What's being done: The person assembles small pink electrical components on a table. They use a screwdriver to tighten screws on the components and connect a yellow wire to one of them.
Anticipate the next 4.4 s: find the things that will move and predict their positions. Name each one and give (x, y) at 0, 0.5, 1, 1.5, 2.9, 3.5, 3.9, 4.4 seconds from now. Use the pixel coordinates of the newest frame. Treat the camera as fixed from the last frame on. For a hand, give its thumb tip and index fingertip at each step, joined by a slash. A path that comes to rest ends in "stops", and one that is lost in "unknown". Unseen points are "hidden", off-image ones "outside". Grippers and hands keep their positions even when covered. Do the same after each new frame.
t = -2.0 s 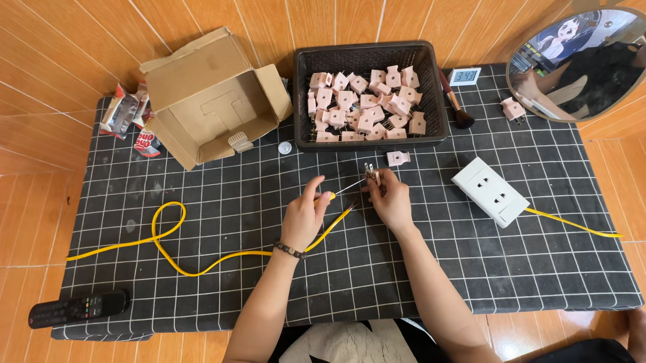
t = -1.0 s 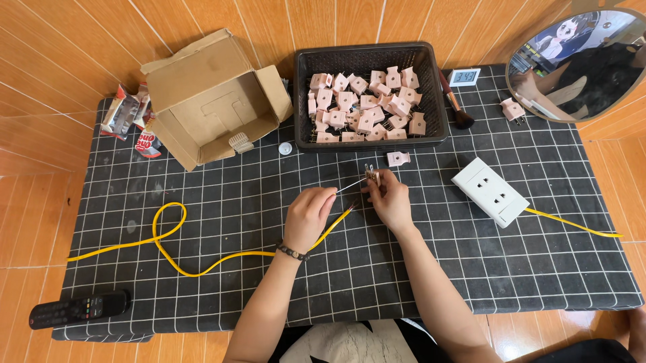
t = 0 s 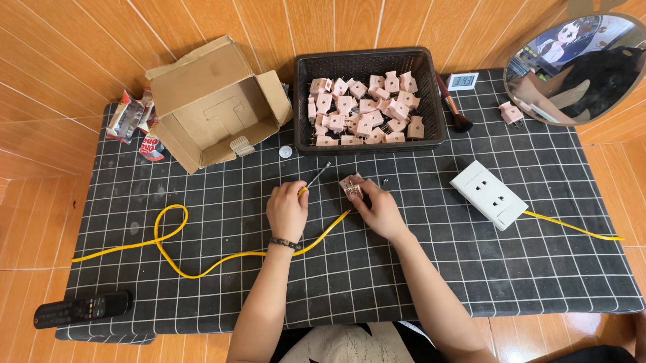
pink two-pin plug: (352, 189) (365, 185) (359, 188) (353, 192) (360, 192) (363, 185) (355, 189) (351, 194)
pink plug cover: (397, 161) (397, 161) (397, 161) (397, 161) (346, 192) (340, 189) (348, 194) (350, 197)
left hand: (304, 192)/(304, 186) (352, 210)/(352, 196) (341, 199)/(340, 198) (338, 198)/(333, 202) (349, 204)/(343, 186) (343, 201)/(338, 183) (350, 206)/(349, 192) (349, 205)/(353, 192)
right hand: (347, 197)/(355, 196) (359, 187)/(363, 185) (353, 191)/(349, 191) (347, 190)/(340, 193) (360, 187)/(348, 183) (361, 184)/(353, 184) (358, 184)/(349, 185) (355, 188)/(343, 185)

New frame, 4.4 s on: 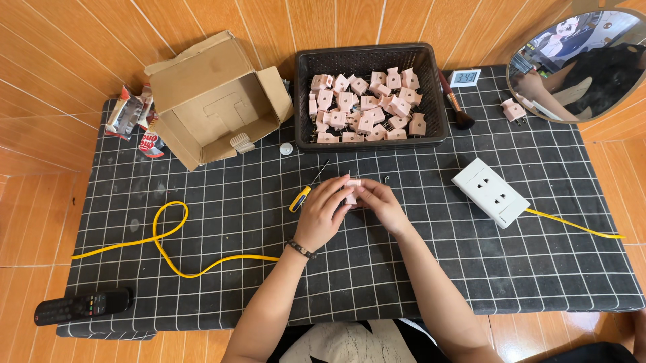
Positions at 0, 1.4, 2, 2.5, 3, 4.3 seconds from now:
pink two-pin plug: (352, 191) (391, 177) (391, 174) (379, 181) (388, 173) (375, 176)
left hand: (351, 202)/(355, 189) (347, 212)/(351, 202) (336, 197)/(343, 191) (368, 218)/(370, 194) (360, 209)/(366, 201) (358, 205)/(351, 205)
right hand: (356, 185)/(345, 182) (386, 183)/(392, 179) (384, 179)/(391, 176) (374, 188)/(380, 183) (382, 174)/(383, 169) (369, 179)/(372, 172)

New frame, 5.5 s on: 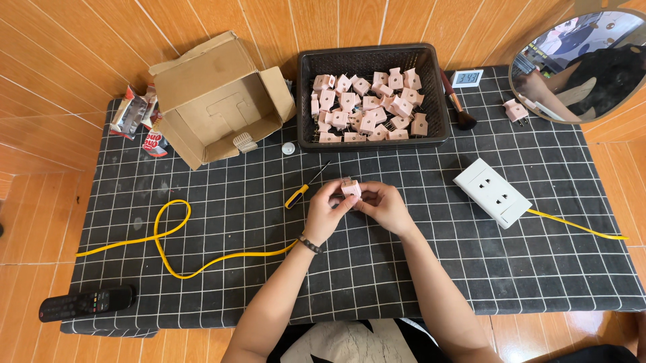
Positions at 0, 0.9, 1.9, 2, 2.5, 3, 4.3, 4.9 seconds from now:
yellow-handled screwdriver: (304, 189) (304, 189) (304, 189) (304, 189) (304, 189) hidden (338, 197) (339, 197)
pink two-pin plug: (351, 190) (344, 189) (353, 196) (353, 196) (348, 192) (373, 175) (383, 168) (381, 169)
left hand: (358, 196)/(350, 180) (344, 188)/(342, 178) (353, 195)/(354, 183) (353, 195)/(353, 183) (349, 191)/(348, 180) (317, 194)/(325, 167) (339, 201)/(339, 191) (341, 198)/(339, 191)
right hand: (348, 204)/(347, 189) (385, 186)/(384, 180) (355, 191)/(353, 195) (356, 190)/(354, 196) (356, 197)/(350, 191) (373, 181)/(370, 175) (379, 177)/(383, 171) (374, 178)/(382, 171)

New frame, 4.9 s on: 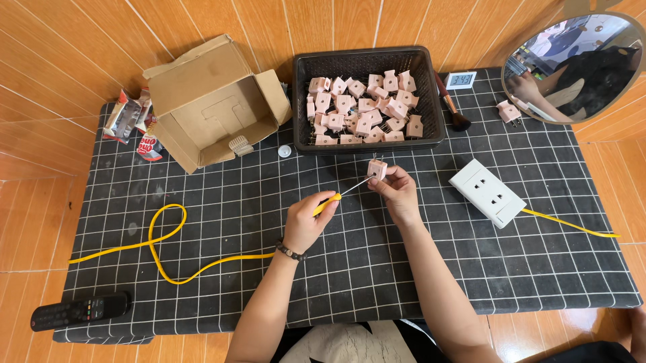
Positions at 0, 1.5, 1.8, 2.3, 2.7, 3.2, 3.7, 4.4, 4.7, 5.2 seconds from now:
left hand: (337, 200)/(335, 192) (334, 197)/(334, 183) (336, 197)/(336, 186) (333, 195)/(330, 184) (333, 196)/(331, 186) (330, 195)/(330, 184) (335, 200)/(335, 192) (335, 195)/(341, 196) (341, 206)/(345, 193) (345, 205)/(349, 196)

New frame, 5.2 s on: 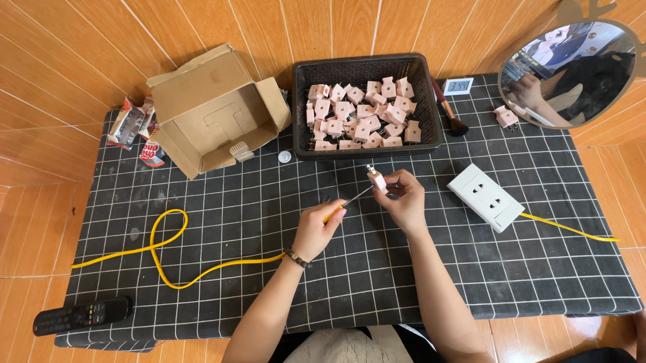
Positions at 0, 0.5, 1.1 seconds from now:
yellow-handled screwdriver: (341, 208) (342, 212) (334, 218)
pink two-pin plug: (378, 182) (367, 180) (253, 121)
left hand: (344, 210)/(348, 201) (349, 209)/(345, 193) (254, 123)/(247, 116)
right hand: (371, 191)/(383, 180) (358, 190)/(368, 176) (334, 215)/(333, 204)

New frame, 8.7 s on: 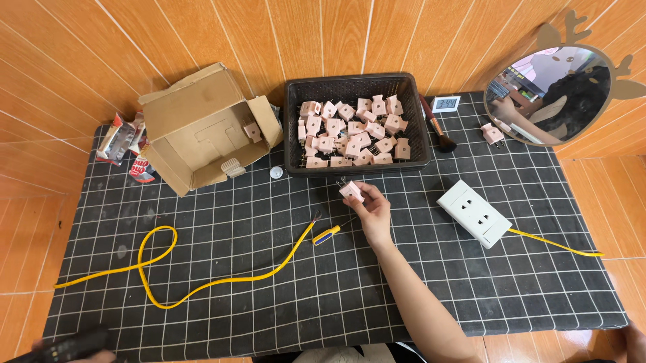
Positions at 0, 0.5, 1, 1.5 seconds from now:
right hand: (347, 197)/(352, 185) (353, 193)/(354, 187) (356, 193)/(351, 187) (370, 192)/(355, 182)

